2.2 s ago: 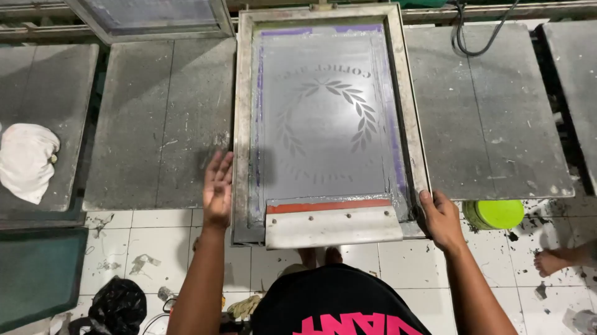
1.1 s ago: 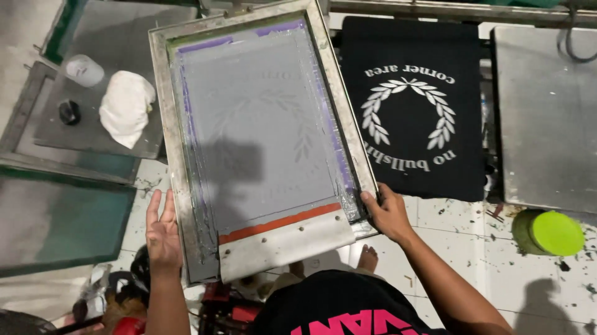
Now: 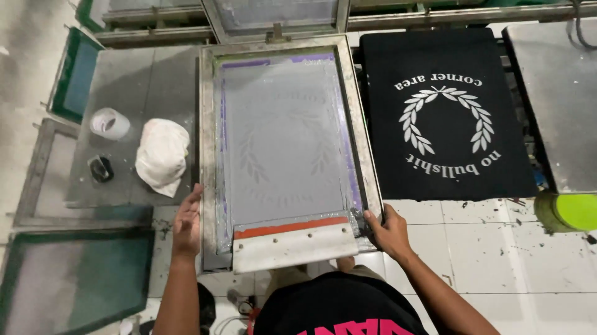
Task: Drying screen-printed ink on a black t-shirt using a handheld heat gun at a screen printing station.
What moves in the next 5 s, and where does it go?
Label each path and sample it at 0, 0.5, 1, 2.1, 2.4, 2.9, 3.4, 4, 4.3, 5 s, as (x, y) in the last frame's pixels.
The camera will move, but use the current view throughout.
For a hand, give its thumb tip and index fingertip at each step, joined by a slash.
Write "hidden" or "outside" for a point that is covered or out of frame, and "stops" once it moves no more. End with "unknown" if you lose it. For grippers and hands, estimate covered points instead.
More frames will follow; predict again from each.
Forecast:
metal screen printing frame with squeegee: (285, 149) (282, 143) (285, 147) (284, 146) (284, 146) (282, 143) (280, 142) (281, 142) (279, 143) (272, 138)
left hand: (181, 217)/(198, 188) (176, 202)/(195, 176) (186, 205)/(202, 175) (227, 172)/(217, 146) (228, 173)/(218, 146) (225, 174)/(217, 146) (226, 174)/(217, 145) (225, 172)/(216, 145) (226, 172)/(218, 144) (304, 191)/(302, 172)
right hand: (367, 213)/(376, 212) (350, 214)/(362, 213) (352, 212)/(364, 212) (337, 197)/(364, 190) (341, 196)/(363, 189) (340, 197)/(364, 187) (341, 196)/(364, 185) (342, 197)/(363, 186) (341, 198)/(362, 187) (357, 211)/(371, 189)

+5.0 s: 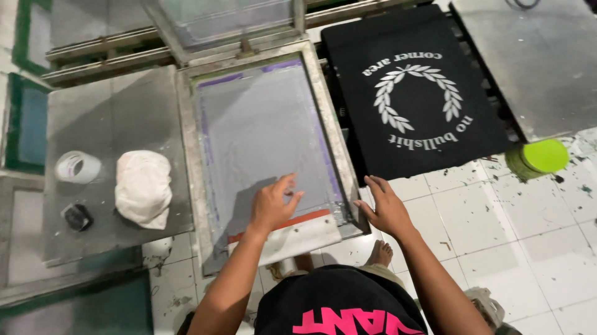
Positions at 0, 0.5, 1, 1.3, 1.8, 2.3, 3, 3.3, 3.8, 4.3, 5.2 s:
left hand: (303, 195)/(296, 176) (391, 185)/(387, 161) (403, 181)/(397, 170) (413, 161)/(401, 152) (393, 114)/(381, 93) (390, 107)/(374, 95) (367, 66)/(357, 50) (354, 51)/(349, 45) (357, 47)/(350, 28) (390, 44)/(393, 30) (399, 91)/(382, 84)
right hand: (358, 203)/(366, 178) (459, 209)/(459, 189) (512, 170)/(521, 148) (493, 159)/(498, 142) (490, 121)/(498, 99) (481, 99)/(484, 82) (458, 49)/(458, 29) (450, 36)/(448, 24) (434, 28)/(435, 15) (420, 35)/(412, 24) (477, 76)/(477, 62)

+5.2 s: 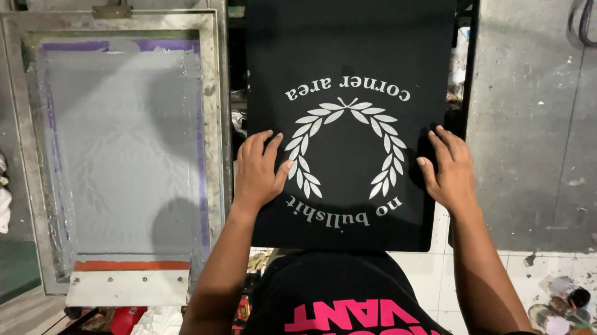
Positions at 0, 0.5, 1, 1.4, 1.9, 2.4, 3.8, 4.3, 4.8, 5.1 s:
green heat gun: hidden hidden hidden hidden hidden hidden hidden hidden outside (484, 44)
left hand: (292, 160)/(280, 135) (286, 189)/(271, 159) (287, 235)/(281, 202) (298, 259)/(308, 244) (311, 260)/(327, 241) (349, 196)/(361, 172) (370, 173)/(360, 142) (373, 173)/(359, 142) (338, 195)/(321, 167) (292, 210)/(271, 185)
right hand: (419, 157)/(431, 134) (418, 176)/(434, 153) (399, 213)/(427, 188) (375, 252)/(392, 239) (374, 257)/(386, 243) (381, 259)/(386, 243) unknown

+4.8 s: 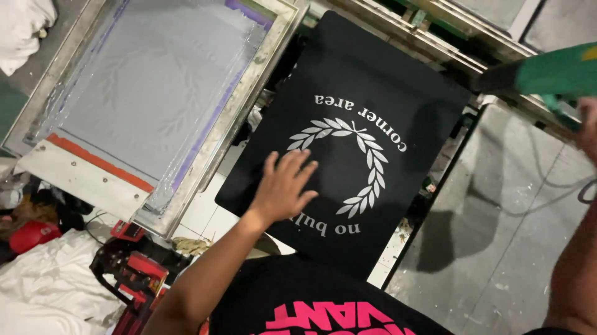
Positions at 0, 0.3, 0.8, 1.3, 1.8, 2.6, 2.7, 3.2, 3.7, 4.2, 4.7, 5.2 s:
green heat gun: (555, 74) (475, 132) (403, 158) (308, 187) (310, 188) (311, 200) (309, 206) (326, 194) (313, 197) (307, 195) (296, 222) (308, 182)
left hand: (317, 192)/(315, 163) (273, 185)/(267, 156) (248, 212)/(252, 174) (236, 208)/(248, 168) (235, 206)/(248, 171) (241, 208)/(260, 170) (240, 209)/(258, 169) (242, 207)/(260, 172) (242, 204)/(256, 171) (237, 203)/(257, 161) stops
right hand: (572, 123)/(577, 100) (483, 164)/(534, 142) (403, 190)/(439, 178) (332, 214)/(331, 191) (332, 217)/(332, 196) (335, 226)/(337, 201) (334, 235)/(334, 208) (353, 222)/(351, 196) (341, 225)/(337, 200) (328, 224)/(330, 202) (317, 250)/(319, 229) (328, 213)/(329, 192)

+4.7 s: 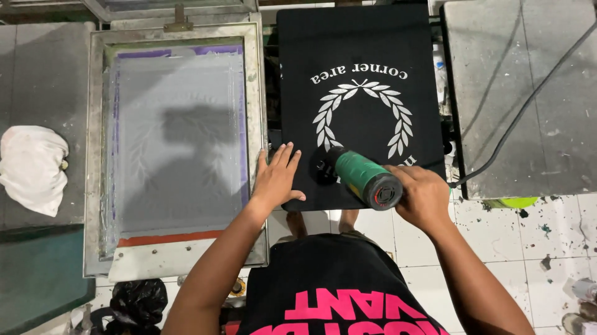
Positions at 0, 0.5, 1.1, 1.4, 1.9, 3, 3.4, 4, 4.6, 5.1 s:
green heat gun: (365, 178) (353, 140) (328, 109) (339, 113) (372, 108) (427, 108) (387, 106) (349, 134) (394, 132) (421, 131)
right hand: (397, 188)/(388, 169) (386, 154)/(377, 135) (353, 120)/(347, 101) (365, 125)/(360, 105) (395, 124)/(393, 102) (448, 127)/(448, 105) (415, 117)/(408, 99) (381, 139)/(369, 124) (421, 148)/(414, 123) (444, 147)/(440, 127)

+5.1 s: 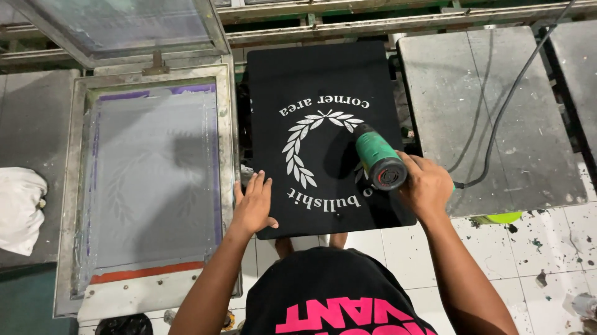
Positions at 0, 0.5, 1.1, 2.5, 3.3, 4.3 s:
green heat gun: (380, 158) (406, 160) (412, 187) (388, 237) (365, 211) (337, 227)
left hand: (277, 227)/(269, 182) (278, 228)/(270, 182) (282, 224)/(269, 188) (283, 253)/(275, 219) (296, 251)/(276, 220) (286, 259)/(274, 220)
right hand: (402, 172)/(396, 153) (430, 176)/(429, 158) (439, 198)/(434, 182) (416, 249)/(409, 237) (391, 217)/(382, 202) (368, 230)/(356, 217)

